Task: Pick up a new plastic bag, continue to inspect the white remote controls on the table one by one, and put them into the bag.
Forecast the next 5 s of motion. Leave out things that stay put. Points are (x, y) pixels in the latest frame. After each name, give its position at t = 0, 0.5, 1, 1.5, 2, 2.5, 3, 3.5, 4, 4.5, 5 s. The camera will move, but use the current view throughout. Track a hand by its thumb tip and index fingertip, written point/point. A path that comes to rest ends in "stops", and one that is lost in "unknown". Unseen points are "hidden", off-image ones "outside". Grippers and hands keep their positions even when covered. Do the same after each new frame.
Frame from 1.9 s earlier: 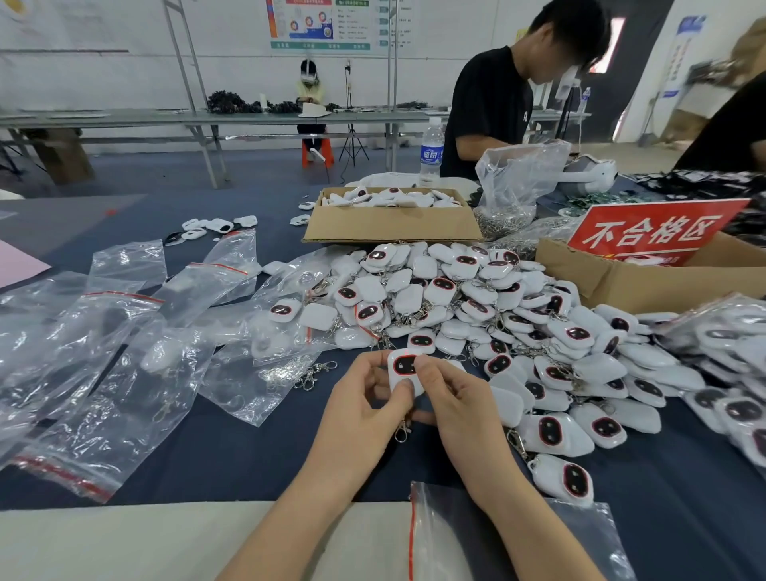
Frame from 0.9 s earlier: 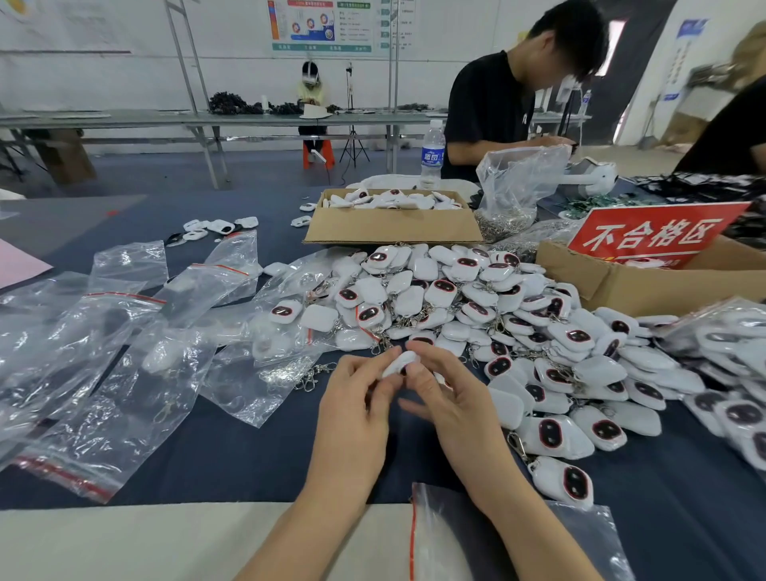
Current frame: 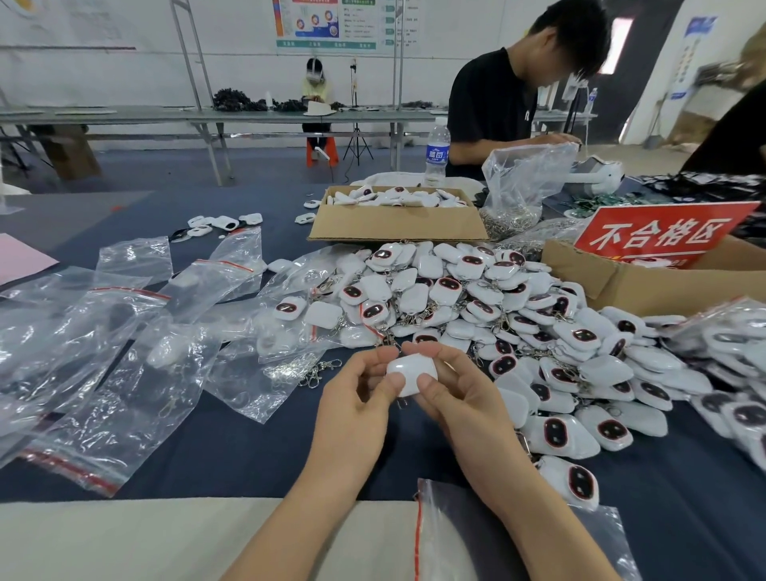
clear zip bag with red seal: (521, 537) (521, 537) (521, 537) (521, 537) (521, 537) outside (519, 569) (502, 543) stops
white keychain remote: (412, 373) (411, 375) (410, 375) (416, 373) (413, 374) (361, 482) (435, 541) (473, 580) stops
white keychain remote: (512, 409) (512, 409) (512, 409) (512, 409) (512, 409) (512, 409) (512, 409) (476, 400) (435, 391) (386, 394) (395, 396)
left hand: (398, 377)/(401, 353) (392, 377)/(401, 363) (390, 371)/(403, 360) (400, 370)/(414, 358) (390, 367)/(407, 356) (342, 457)/(349, 467) (404, 524)/(427, 542) (320, 488)/(361, 461) (395, 393)/(409, 380) (377, 372)/(381, 357) (389, 387)/(389, 369)
right hand: (418, 378)/(409, 351) (421, 376)/(409, 357) (424, 366)/(410, 357) (432, 362)/(419, 367) (425, 356)/(411, 357) (451, 491)/(387, 518) (455, 461)/(439, 501) (467, 405)/(437, 376) (456, 368)/(437, 341) (400, 395)/(394, 380) (401, 394)/(393, 381)

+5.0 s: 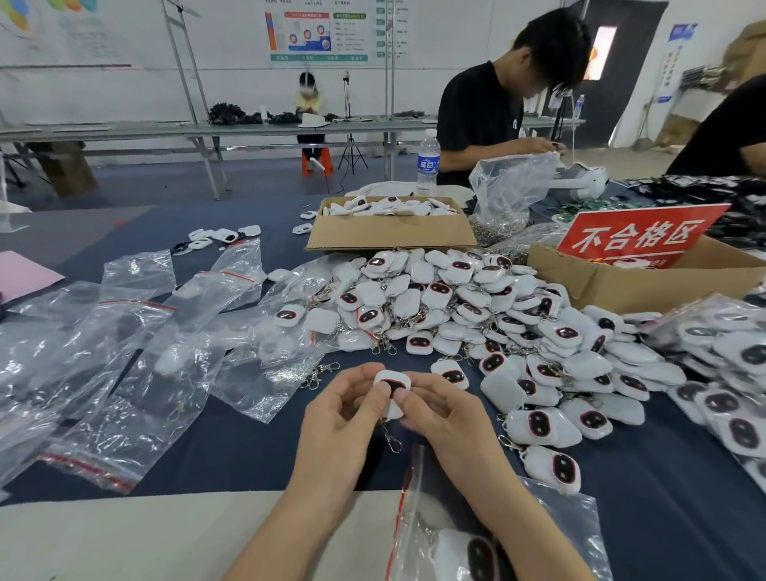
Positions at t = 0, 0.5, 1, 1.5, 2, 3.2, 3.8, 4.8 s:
clear zip bag with red seal: (493, 527) (493, 527) (493, 527) (493, 527) (493, 527) (493, 527) (493, 527) (506, 546)
white keychain remote: (390, 393) (389, 397) (396, 396) (395, 395) (396, 395) (404, 392) (406, 401) (409, 466)
left hand: (384, 386)/(385, 369) (383, 387)/(384, 374) (389, 390)/(393, 372) (397, 408)/(396, 373) (396, 406)/(394, 370) (386, 403)/(395, 383) (393, 393)/(402, 383) (404, 455)/(404, 434)
right hand: (396, 393)/(388, 380) (398, 390)/(387, 369) (405, 389)/(395, 375) (408, 391)/(397, 378) (408, 391)/(397, 379) (413, 405)/(395, 368) (422, 384)/(405, 380) (407, 409)/(441, 448)

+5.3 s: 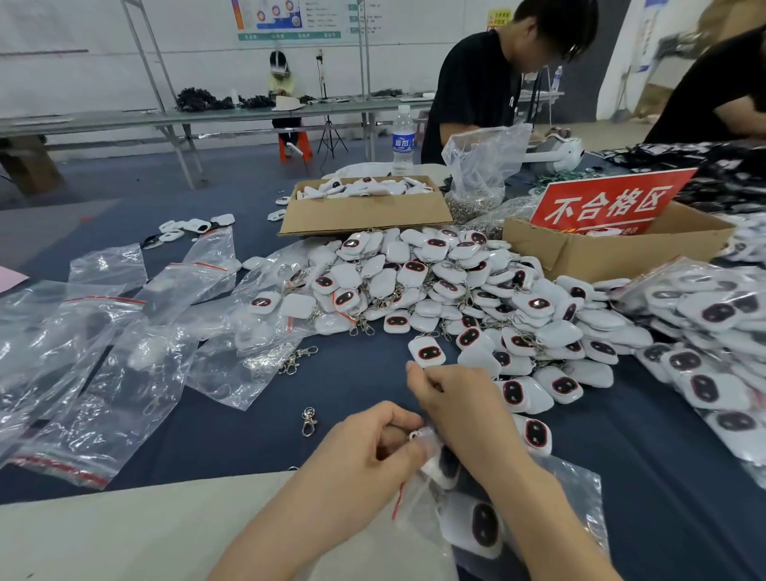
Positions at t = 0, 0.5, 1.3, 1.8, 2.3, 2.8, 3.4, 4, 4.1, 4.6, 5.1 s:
white keychain remote: (438, 460) (455, 472) stops
white keychain remote: (426, 351) (426, 351) (378, 381) (367, 372) (367, 373) (372, 375) (374, 371) (374, 372) (374, 372) (374, 371) (378, 363)
left hand: (431, 437)/(426, 434) (425, 412)/(403, 473) (371, 382)/(379, 354) (364, 366)/(380, 354) (364, 365)/(378, 345) (367, 368)/(381, 346) (388, 376)/(387, 347) (383, 386)/(392, 348) (384, 386)/(394, 348) (373, 378)/(383, 358) (377, 375)/(374, 354)
right hand: (407, 365)/(449, 407) (420, 340)/(408, 374) (385, 392)/(365, 352) (376, 361)/(366, 340) (380, 362)/(368, 338) (381, 365)/(373, 347) (386, 362)/(376, 344) (386, 363)/(377, 347) (387, 364)/(377, 347) (375, 375)/(373, 354) (379, 378)/(377, 359)

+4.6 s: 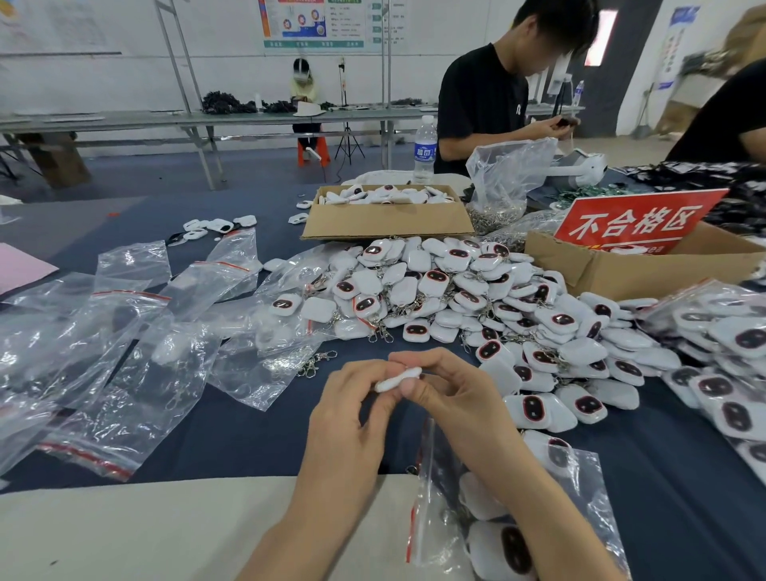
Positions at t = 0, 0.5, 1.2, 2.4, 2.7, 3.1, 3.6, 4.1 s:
clear zip bag with red seal: (510, 508) (510, 508) (510, 508) (497, 513) (497, 499) (487, 486) stops
white keychain remote: (397, 380) (403, 371) (398, 379) (441, 443) (463, 451) (443, 441) stops
white keychain remote: (503, 375) (503, 375) (503, 375) (503, 375) (503, 375) (501, 372) (499, 369) (395, 371)
left hand: (395, 386)/(407, 367) (399, 383)/(397, 362) (385, 388)/(384, 356) (417, 422)/(422, 429) (397, 451)/(441, 464) (385, 427)/(425, 412) (348, 406)/(382, 393) (387, 372)/(409, 400)
right hand: (398, 384)/(396, 362) (401, 387)/(402, 368) (408, 381)/(399, 353) (429, 407)/(417, 393) (421, 404)/(411, 388) (462, 349)/(448, 339) (495, 369)/(493, 338) (398, 392)/(389, 377)

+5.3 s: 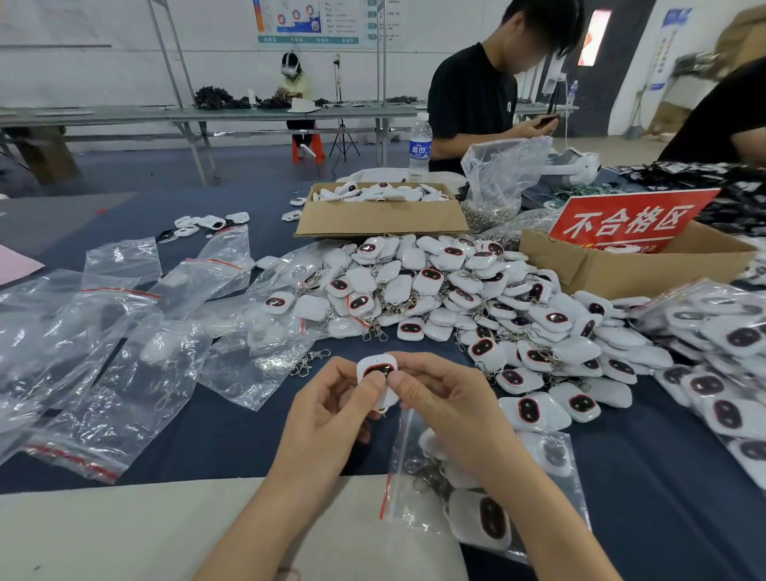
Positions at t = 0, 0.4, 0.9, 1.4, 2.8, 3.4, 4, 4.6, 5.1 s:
white keychain remote: (378, 380) (380, 380) (382, 380) (383, 376) (358, 366) (421, 450) (453, 496) stops
white keychain remote: (523, 411) (523, 411) (523, 411) (523, 411) (523, 411) (523, 411) (489, 389) (445, 362) (380, 379)
left hand: (382, 375)/(384, 382) (382, 376)/(385, 384) (386, 379)/(391, 380) (394, 390)/(393, 366) (353, 373)/(363, 339) (412, 432)/(415, 432) (360, 403)/(391, 398) (371, 367)/(389, 368) (378, 374)/(390, 364)
right hand: (390, 378)/(379, 358) (391, 380)/(383, 361) (393, 370)/(386, 363) (397, 370)/(388, 358) (424, 354)/(411, 350) (413, 399)/(404, 389) (493, 367)/(497, 341) (463, 339)/(435, 351) (400, 365)/(386, 354)

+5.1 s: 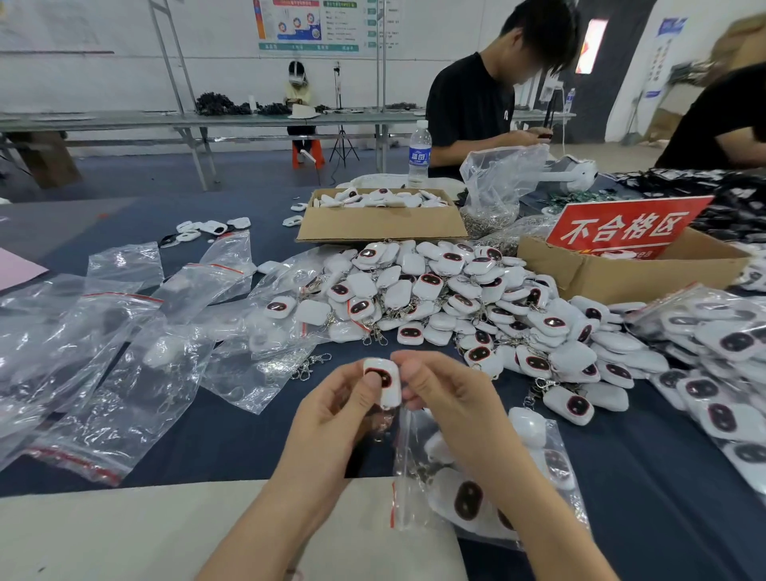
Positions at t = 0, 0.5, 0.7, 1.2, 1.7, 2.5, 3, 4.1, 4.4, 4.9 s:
white keychain remote: (382, 382) (384, 387) (386, 384) (387, 380) (389, 381) (388, 377) (369, 384) (362, 409) (383, 447) (445, 467)
left hand: (379, 377)/(391, 367) (389, 378)/(388, 378) (385, 381)/(391, 373) (397, 396)/(393, 370) (397, 396)/(393, 369) (367, 391)/(375, 377) (385, 387)/(376, 379) (356, 400)/(375, 392) (372, 423)/(389, 434) (416, 449)/(437, 442)
right hand: (401, 369)/(387, 358) (391, 378)/(374, 363) (396, 373)/(376, 368) (400, 373)/(384, 367) (401, 379)/(387, 371) (391, 396)/(391, 370) (394, 380)/(402, 346) (427, 381)/(412, 376) (407, 409)/(395, 386) (416, 403)/(401, 385)

